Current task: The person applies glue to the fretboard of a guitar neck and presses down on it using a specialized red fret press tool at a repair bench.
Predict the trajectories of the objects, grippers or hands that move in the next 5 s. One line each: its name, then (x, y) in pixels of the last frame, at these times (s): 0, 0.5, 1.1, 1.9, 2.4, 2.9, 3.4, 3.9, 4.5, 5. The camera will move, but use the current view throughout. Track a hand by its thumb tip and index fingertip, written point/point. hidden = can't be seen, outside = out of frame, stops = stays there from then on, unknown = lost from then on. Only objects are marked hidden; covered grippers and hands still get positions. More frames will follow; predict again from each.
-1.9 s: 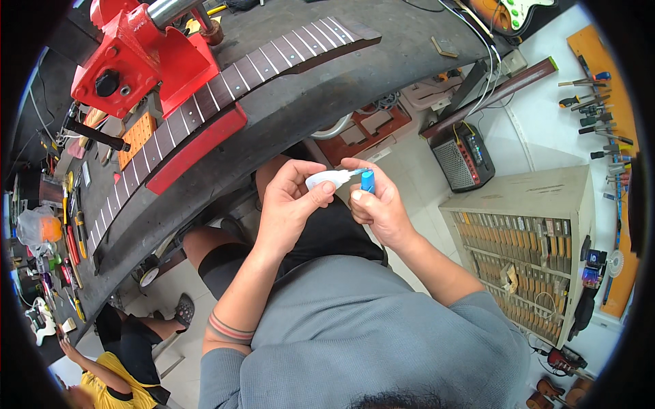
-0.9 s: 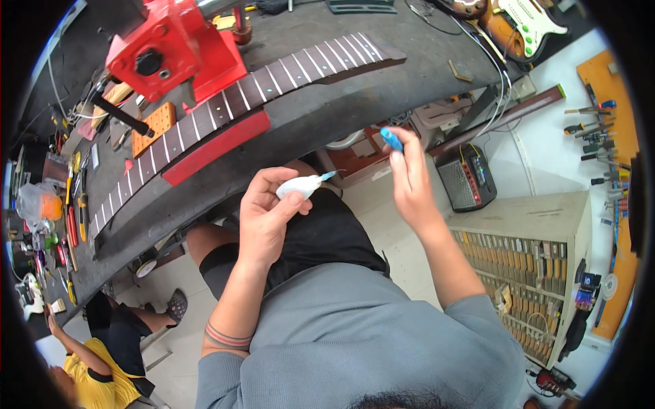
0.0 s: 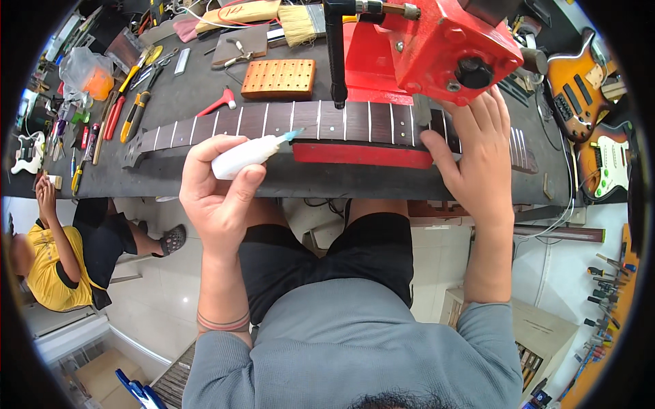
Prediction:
white glue bottle with blue tip: (247, 156) (303, 145) (309, 128) (315, 131) (324, 142) (325, 143) (324, 151) (324, 159) (323, 168) (321, 175)
left hand: (259, 169)/(235, 141) (327, 156)/(299, 122) (334, 133)/(312, 105) (336, 136)/(318, 109) (335, 148)/(328, 114) (338, 151)/(328, 116) (338, 160)/(327, 122) (336, 169)/(327, 130) (339, 178)/(329, 138) (337, 184)/(326, 150)
right hand: (436, 131)/(447, 98) (405, 153)/(421, 107) (406, 154)/(419, 105) (405, 153)/(419, 107) (404, 154)/(418, 107) (404, 153)/(417, 104) (403, 152)/(420, 105) stops

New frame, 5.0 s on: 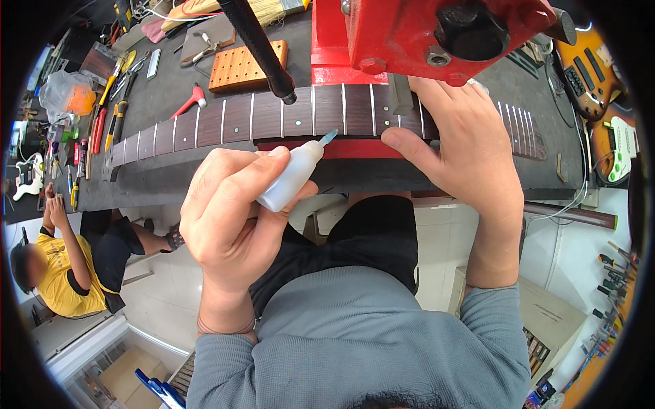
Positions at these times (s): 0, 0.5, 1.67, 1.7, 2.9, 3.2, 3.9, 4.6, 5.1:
white glue bottle with blue tip: (293, 175) (294, 186) (155, 88) stops
guitar neck with dark fretboard: (332, 109) (332, 109) (301, 115) (303, 115) (300, 108) (283, 105) (273, 110) (274, 113) (278, 113)
red neck support block: (348, 149) (348, 149) (339, 150) (339, 151) (338, 139) stops
steel press lever with brown leather grip: hidden hidden hidden hidden hidden hidden (559, 229) (545, 220) (547, 222)
left hand: (309, 185)/(285, 152) (310, 197)/(282, 166) (225, 169)/(212, 89) (228, 165)/(217, 87) (256, 134)/(292, 89) (258, 125)/(298, 84) stops
right hand: (388, 135)/(411, 78) (391, 134)/(413, 85) (396, 149)/(411, 82) (397, 150)/(414, 81) unknown

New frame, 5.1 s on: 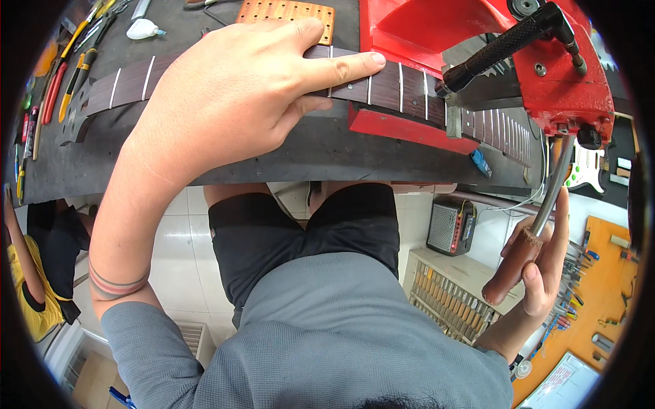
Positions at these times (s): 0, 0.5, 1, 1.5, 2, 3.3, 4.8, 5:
guitar neck with dark fretboard: (351, 87) (352, 69) stops
steel press lever with brown leather grip: (540, 217) (536, 214) (529, 209) (517, 190) (509, 186) hidden (514, 179) (514, 179)
black press locking handle: (495, 51) (495, 51) (495, 51) (495, 51) (495, 51) (554, 74) (570, 128) (570, 128)
left hand: (301, 99)/(376, 65) (301, 98)/(377, 64) (302, 99)/(375, 64) (303, 97)/(380, 64) (303, 115)/(376, 70) (571, 260)/(570, 235) (342, 137)/(327, 132) (332, 138)/(318, 131)
right hand: (531, 267)/(556, 189) (525, 261)/(555, 187) (505, 244)/(544, 179) (496, 186)/(492, 191) (495, 184)/(488, 191) (484, 172)/(482, 169) unknown

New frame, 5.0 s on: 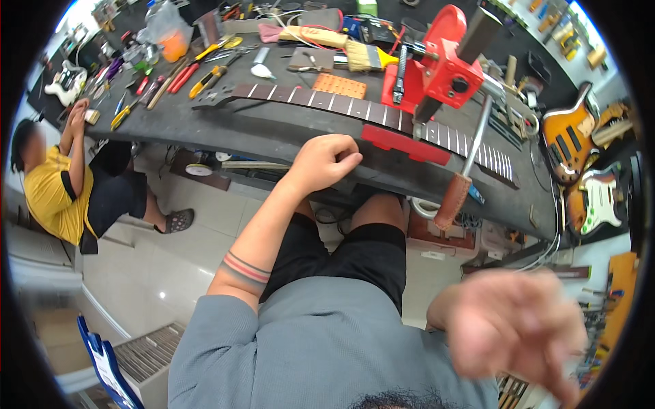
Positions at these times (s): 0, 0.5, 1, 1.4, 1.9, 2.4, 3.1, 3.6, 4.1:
left hand: (358, 158)/(351, 155) (347, 147)/(326, 154) (347, 151)/(328, 158) (349, 152)/(329, 159) (348, 152)/(328, 159) (347, 150)/(332, 159) (345, 151)/(330, 161) (338, 160)/(321, 158) (335, 162)/(316, 159)
right hand: (497, 323)/(537, 361) (341, 158)/(344, 167) (344, 159)/(350, 174) (347, 159)/(352, 177) (345, 161)/(349, 178) (345, 159)/(349, 175) (345, 161)/(347, 173) (337, 163)/(339, 174) (336, 163)/(339, 175)

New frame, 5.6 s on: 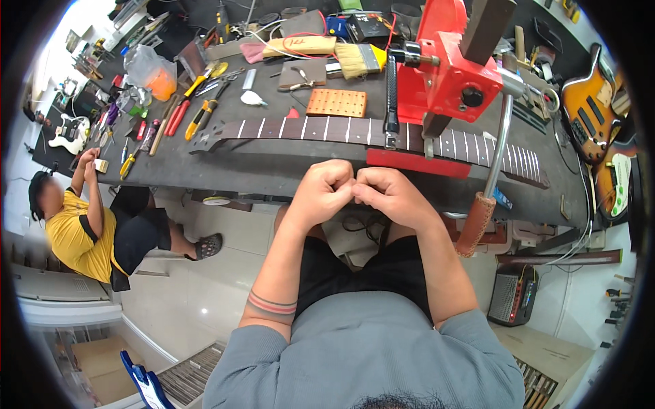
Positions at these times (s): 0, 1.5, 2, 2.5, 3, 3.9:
left hand: (354, 185)/(334, 187) (339, 180)/(317, 186) (339, 181)/(319, 185) (352, 189)/(337, 188) (355, 186)/(337, 189) (333, 220)/(335, 179)
right hand: (353, 191)/(359, 200) (337, 192)/(345, 199) (339, 190)/(348, 198) (353, 191)/(355, 198) (354, 187)/(362, 200) (363, 228)/(360, 186)

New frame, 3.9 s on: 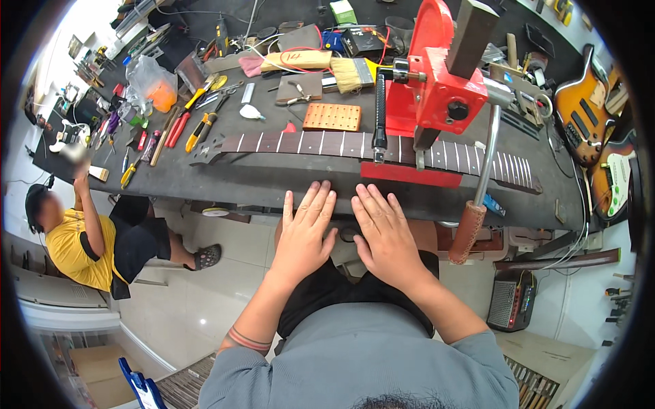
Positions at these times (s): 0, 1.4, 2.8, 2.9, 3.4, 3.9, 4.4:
left hand: (330, 231)/(333, 191) (331, 211)/(332, 192) stops
right hand: (360, 238)/(356, 197) (359, 217)/(352, 195) (365, 224)/(351, 205) stops

